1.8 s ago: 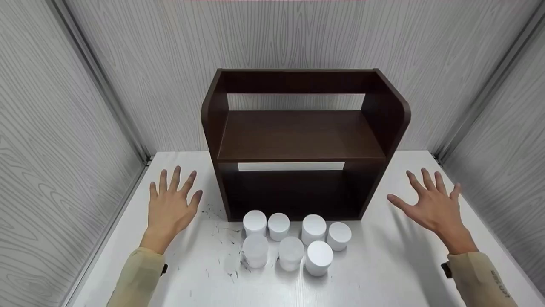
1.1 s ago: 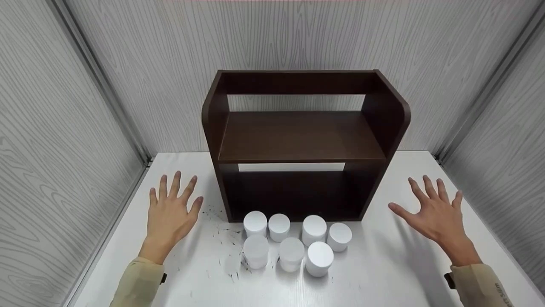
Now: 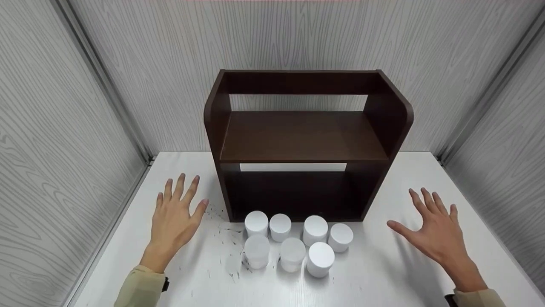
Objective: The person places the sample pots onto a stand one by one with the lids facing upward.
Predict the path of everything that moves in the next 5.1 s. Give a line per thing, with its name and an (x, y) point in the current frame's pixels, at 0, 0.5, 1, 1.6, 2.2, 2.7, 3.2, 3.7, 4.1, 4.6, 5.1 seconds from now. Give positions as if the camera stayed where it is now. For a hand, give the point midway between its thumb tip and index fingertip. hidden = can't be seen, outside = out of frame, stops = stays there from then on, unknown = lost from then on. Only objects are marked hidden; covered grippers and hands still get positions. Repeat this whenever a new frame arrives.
left hand: (199, 185) (202, 182) (203, 180) (214, 176) (220, 175) (221, 175) stops
right hand: (397, 202) (389, 210) (375, 219) (358, 225) (351, 225) (344, 227) (340, 228) stops

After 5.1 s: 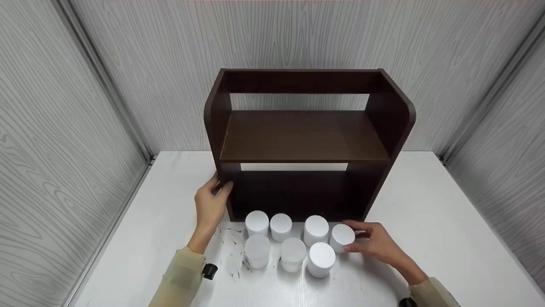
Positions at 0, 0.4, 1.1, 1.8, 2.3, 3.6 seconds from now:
small white sample pot: (342, 238) (342, 237) (347, 231) (348, 220) (338, 209) hidden
right hand: (339, 230) (339, 230) (343, 223) (345, 212) (336, 202) unknown

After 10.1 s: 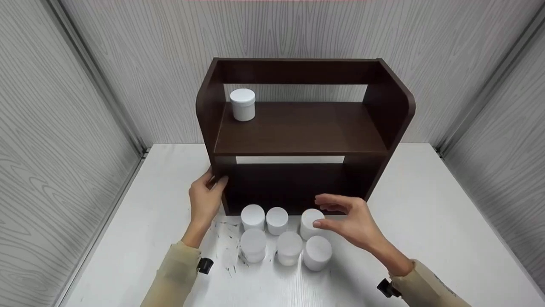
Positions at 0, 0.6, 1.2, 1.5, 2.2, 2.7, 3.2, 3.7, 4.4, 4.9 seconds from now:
right hand: (311, 207) (320, 224) (320, 239) (320, 243) (317, 246) stops

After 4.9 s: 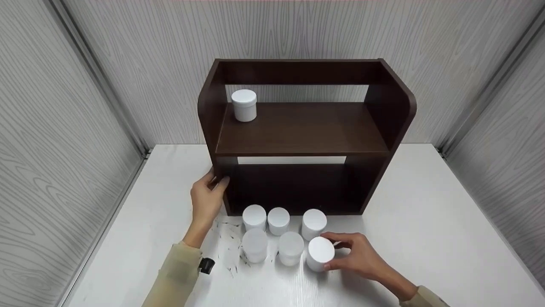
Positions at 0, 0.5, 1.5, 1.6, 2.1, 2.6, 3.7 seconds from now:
tall white sample pot: (320, 254) (322, 253) (324, 234) (324, 231) (318, 216) (313, 195) (287, 150)
right hand: (317, 246) (318, 244) (324, 225) (323, 222) (318, 205) (312, 185) (285, 136)

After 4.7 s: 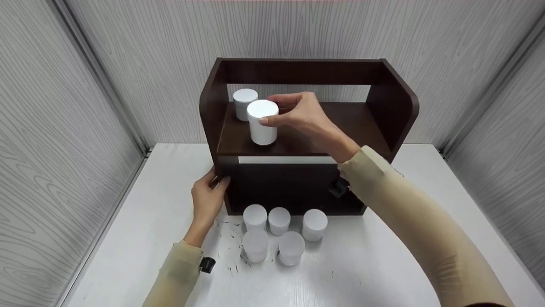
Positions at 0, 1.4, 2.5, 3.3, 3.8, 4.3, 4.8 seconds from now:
tall white sample pot: (263, 122) (245, 118) stops
right hand: (260, 107) (243, 101) (241, 102) (262, 105) (285, 134) (304, 178) (318, 207)

